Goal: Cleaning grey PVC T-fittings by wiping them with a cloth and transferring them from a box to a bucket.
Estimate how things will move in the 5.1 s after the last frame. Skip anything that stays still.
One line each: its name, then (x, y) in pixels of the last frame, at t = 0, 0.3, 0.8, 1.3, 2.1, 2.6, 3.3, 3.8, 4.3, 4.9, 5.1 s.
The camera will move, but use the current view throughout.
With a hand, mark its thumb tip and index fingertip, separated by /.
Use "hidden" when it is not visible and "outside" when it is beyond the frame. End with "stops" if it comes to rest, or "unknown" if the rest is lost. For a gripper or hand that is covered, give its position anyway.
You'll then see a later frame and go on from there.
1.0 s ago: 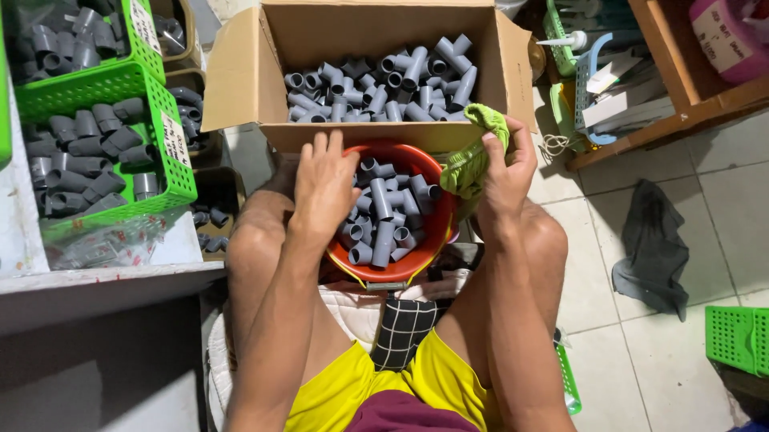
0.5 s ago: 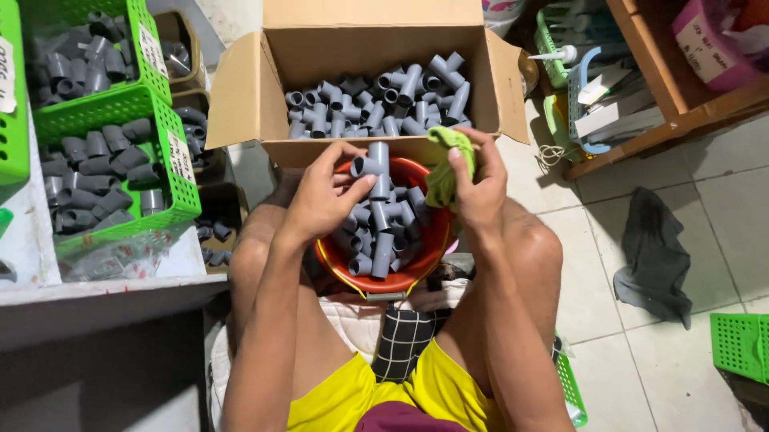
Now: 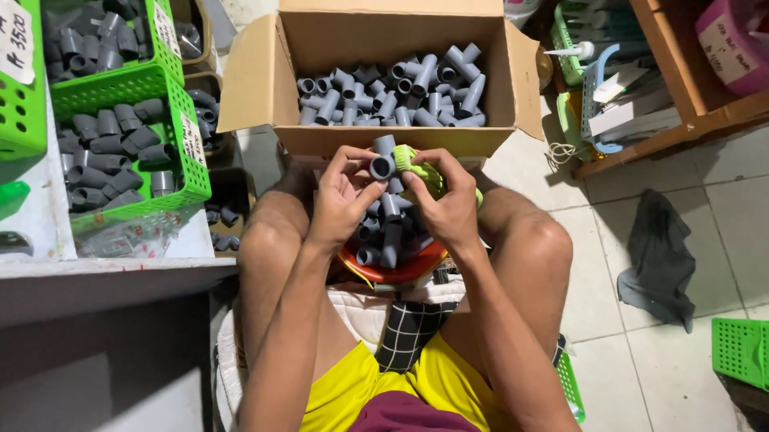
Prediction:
grey PVC T-fitting: (383, 160) (382, 165) (383, 164) (370, 165) (376, 165) (378, 164) (384, 183) (383, 157) (334, 145) (366, 162) (366, 162)
lime green cloth: (421, 172) (427, 168) (422, 185) (444, 192) (441, 187) (414, 186) (432, 188) (430, 180) (458, 167) (423, 179) (422, 185)
left hand: (386, 183)/(376, 157) (385, 184)/(360, 137) (393, 181)/(375, 135) (383, 182)/(362, 151) (386, 180)/(370, 152) (388, 183)/(370, 149) (388, 177)/(392, 155) (385, 173)/(386, 161) (349, 156)/(327, 134) (386, 178)/(374, 156) (385, 178)/(374, 156)
right hand: (404, 178)/(411, 165) (418, 171)/(423, 151) (411, 185)/(404, 165) (400, 189)/(393, 173) (403, 192)/(396, 169) (406, 182)/(405, 173) (399, 199)/(396, 183) (415, 174)/(402, 158) (469, 154)/(462, 148) (413, 177)/(411, 148) (416, 171)/(410, 156)

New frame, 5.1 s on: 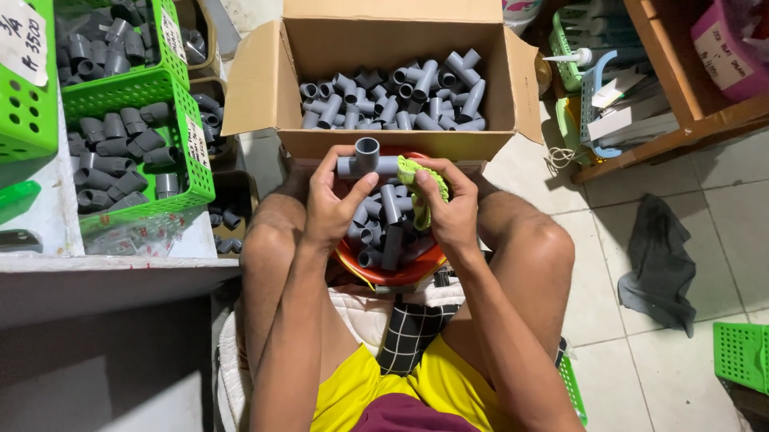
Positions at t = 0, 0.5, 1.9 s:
lime green cloth: (422, 185) (416, 196) (438, 190)
left hand: (385, 178)/(374, 156) (378, 186)/(375, 174) (382, 182)/(368, 167)
right hand: (416, 171)/(410, 156) (400, 187)/(401, 170) (391, 197)/(387, 178)

